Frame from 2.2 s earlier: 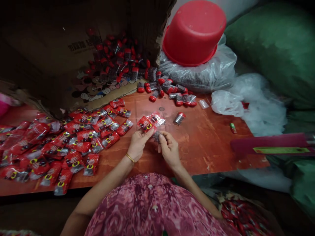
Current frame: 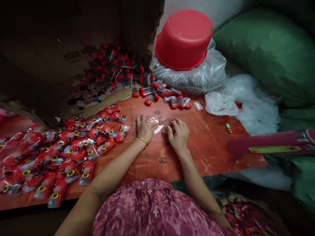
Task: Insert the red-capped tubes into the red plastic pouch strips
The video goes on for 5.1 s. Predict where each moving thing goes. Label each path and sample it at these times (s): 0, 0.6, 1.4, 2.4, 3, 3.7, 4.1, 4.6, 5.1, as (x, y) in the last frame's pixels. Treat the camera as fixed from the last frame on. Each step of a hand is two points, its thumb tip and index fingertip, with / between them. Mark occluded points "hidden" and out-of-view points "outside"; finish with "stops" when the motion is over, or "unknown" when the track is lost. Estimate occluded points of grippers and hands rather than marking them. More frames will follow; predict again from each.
red-capped clear tube: (173, 125) (176, 124) (176, 125) (161, 142) (156, 137) (148, 136) (145, 132) hidden hidden
red printed plastic pouch: hidden (159, 121) (149, 126) (148, 131) (147, 126) (140, 125) (140, 126) (99, 131) (99, 131)
red-capped clear tube: (173, 103) (173, 103) (173, 103) (173, 103) (173, 103) (173, 103) (173, 103) (175, 100) (173, 124)
left hand: (159, 125)/(158, 125) (157, 126)/(156, 123) (152, 123)/(151, 126) (150, 130)/(149, 133) (156, 133)/(152, 128) (148, 126)/(148, 132) (147, 128)/(148, 134) (112, 118)/(117, 118) (155, 127)/(156, 127)
right hand: (169, 126)/(169, 122) (161, 124)/(159, 127) (177, 128)/(176, 125) (164, 141)/(160, 141) (160, 135)/(157, 132) (150, 138)/(150, 137) (145, 131)/(150, 135) (170, 105)/(171, 99) (171, 129)/(170, 128)

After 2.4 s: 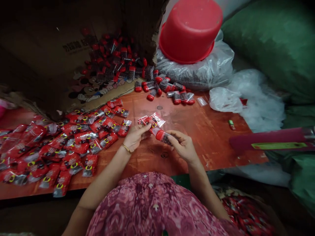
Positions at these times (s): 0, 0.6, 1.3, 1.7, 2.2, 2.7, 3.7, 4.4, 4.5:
red-capped clear tube: (163, 137) (159, 132) (151, 130) (148, 127) hidden hidden hidden hidden hidden
red printed plastic pouch: (152, 125) (151, 120) (144, 119) (143, 121) (101, 125) stops
red-capped clear tube: (177, 98) (177, 98) (177, 98) (177, 98) (178, 95) (176, 119) (179, 121) (180, 125) (181, 126)
left hand: (153, 124)/(152, 128) (159, 127)/(155, 122) (151, 120)/(151, 127) (150, 123)/(151, 129) (114, 112)/(119, 113) (157, 122)/(158, 123) (157, 120)/(155, 124) stops
right hand: (167, 136)/(163, 136) (163, 130)/(159, 127) (153, 133)/(153, 132) (147, 126)/(153, 130) (173, 101)/(174, 94) (173, 125)/(172, 123) (158, 124)/(156, 131) (181, 127)/(187, 128) (174, 127)/(185, 124)

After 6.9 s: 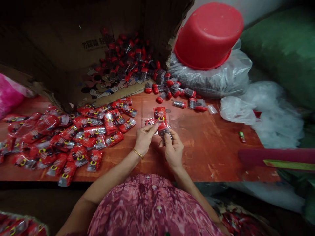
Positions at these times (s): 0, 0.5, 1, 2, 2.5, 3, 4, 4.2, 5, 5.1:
red-capped clear tube: (164, 132) (162, 133) (164, 138) (164, 134) (168, 132) (165, 133) (159, 137) (158, 137) (162, 135) (162, 135)
red printed plastic pouch: (160, 117) (158, 120) (155, 122) (156, 122) (159, 121) (148, 123) (148, 121) (150, 122) (157, 121) (156, 120)
left hand: (160, 124)/(161, 127) (160, 121)/(157, 124) (156, 118)/(154, 121) (162, 123)/(158, 127) (161, 126)/(158, 128) (162, 124)/(161, 125) (159, 123)/(160, 128) (162, 126)/(165, 131) (155, 128)/(159, 136) (155, 127)/(157, 137)
right hand: (166, 134)/(164, 130) (165, 135)/(162, 131) (169, 146)/(166, 138) (167, 141)/(164, 136) (166, 137)/(164, 129) (163, 138)/(167, 126) (158, 142)/(158, 139) (159, 140)/(157, 140) (162, 139)/(160, 141) (164, 138)/(161, 140)

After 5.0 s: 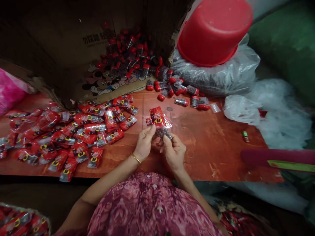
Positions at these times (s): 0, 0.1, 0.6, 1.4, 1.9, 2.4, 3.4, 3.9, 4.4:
red printed plastic pouch: (157, 118) (157, 117) (156, 122) (117, 104) (95, 94) stops
red-capped clear tube: (162, 96) (162, 96) (162, 96) (162, 96) (163, 93) (176, 119) (183, 119) (183, 119) (179, 121)
red printed plastic pouch: hidden hidden hidden hidden hidden hidden (167, 118) (163, 125) (156, 123)
red-capped clear tube: (182, 102) (182, 102) (182, 102) (182, 102) (182, 102) (195, 110) stops
left hand: (156, 125)/(160, 133) (156, 124)/(158, 135) (160, 122)/(158, 125) (108, 112)/(97, 103) (159, 121)/(160, 116) (167, 127)/(163, 125) (164, 123)/(162, 122) (166, 125)/(160, 128) (160, 119)/(157, 125)
right hand: (163, 137)/(161, 139) (165, 136)/(162, 138) (159, 134)/(159, 134) (163, 125)/(162, 128) (164, 98)/(158, 92) (178, 121)/(174, 114) (174, 122)/(170, 125) (174, 128)/(167, 128) (180, 125)/(178, 123)

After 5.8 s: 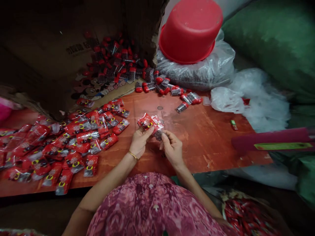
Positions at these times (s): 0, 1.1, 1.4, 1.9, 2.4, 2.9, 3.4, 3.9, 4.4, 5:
red-capped clear tube: (158, 135) (154, 133) (151, 134) (145, 131) hidden hidden hidden hidden hidden hidden
red printed plastic pouch: (147, 122) (146, 120) (143, 124) (140, 124) (128, 128) (123, 131) stops
red-capped clear tube: (182, 107) (182, 107) (182, 107) (182, 107) (182, 107) (183, 107) (181, 117) stops
red printed plastic pouch: hidden hidden hidden hidden hidden hidden hidden (157, 121) (156, 124) (151, 121)
left hand: (156, 127)/(152, 126) (153, 127)/(156, 133) (153, 126)/(154, 128) (148, 126)/(151, 132) (132, 128)/(135, 136) (121, 134)/(129, 131) (160, 125)/(160, 122) (156, 123)/(158, 118) (161, 125)/(160, 128) (154, 118)/(152, 122)
right hand: (163, 134)/(159, 133) (159, 132)/(155, 131) (155, 135)/(152, 132) (150, 133)/(148, 132) (137, 135)/(139, 136) (177, 109)/(181, 104) (175, 122)/(175, 119) (160, 122)/(157, 122) (164, 125)/(160, 132) (179, 118)/(183, 119)

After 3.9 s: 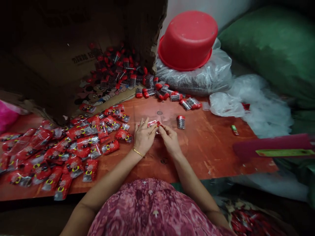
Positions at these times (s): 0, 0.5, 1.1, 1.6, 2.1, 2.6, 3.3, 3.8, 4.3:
red-capped clear tube: (181, 122) (181, 122) (181, 122) (167, 144) (164, 144) (163, 143) (161, 139) (157, 135) (149, 142)
red printed plastic pouch: (157, 127) (155, 130) (150, 126) (153, 131) (150, 131) (153, 129) (152, 126) (148, 122) (146, 129)
left hand: (155, 128)/(157, 123) (160, 130)/(158, 133) (153, 124)/(151, 128) (154, 127)/(153, 133) (153, 127)/(152, 132) (160, 135)/(157, 133) (157, 132)/(157, 134) (156, 129)/(157, 137) (154, 130)/(157, 138)
right hand: (159, 128)/(156, 127) (163, 131)/(159, 137) (179, 123)/(183, 125) (166, 147)/(166, 145) (165, 147)/(164, 145) (160, 143)/(160, 141) (159, 140)/(158, 139) (154, 135)/(153, 136) (154, 142)/(154, 142)

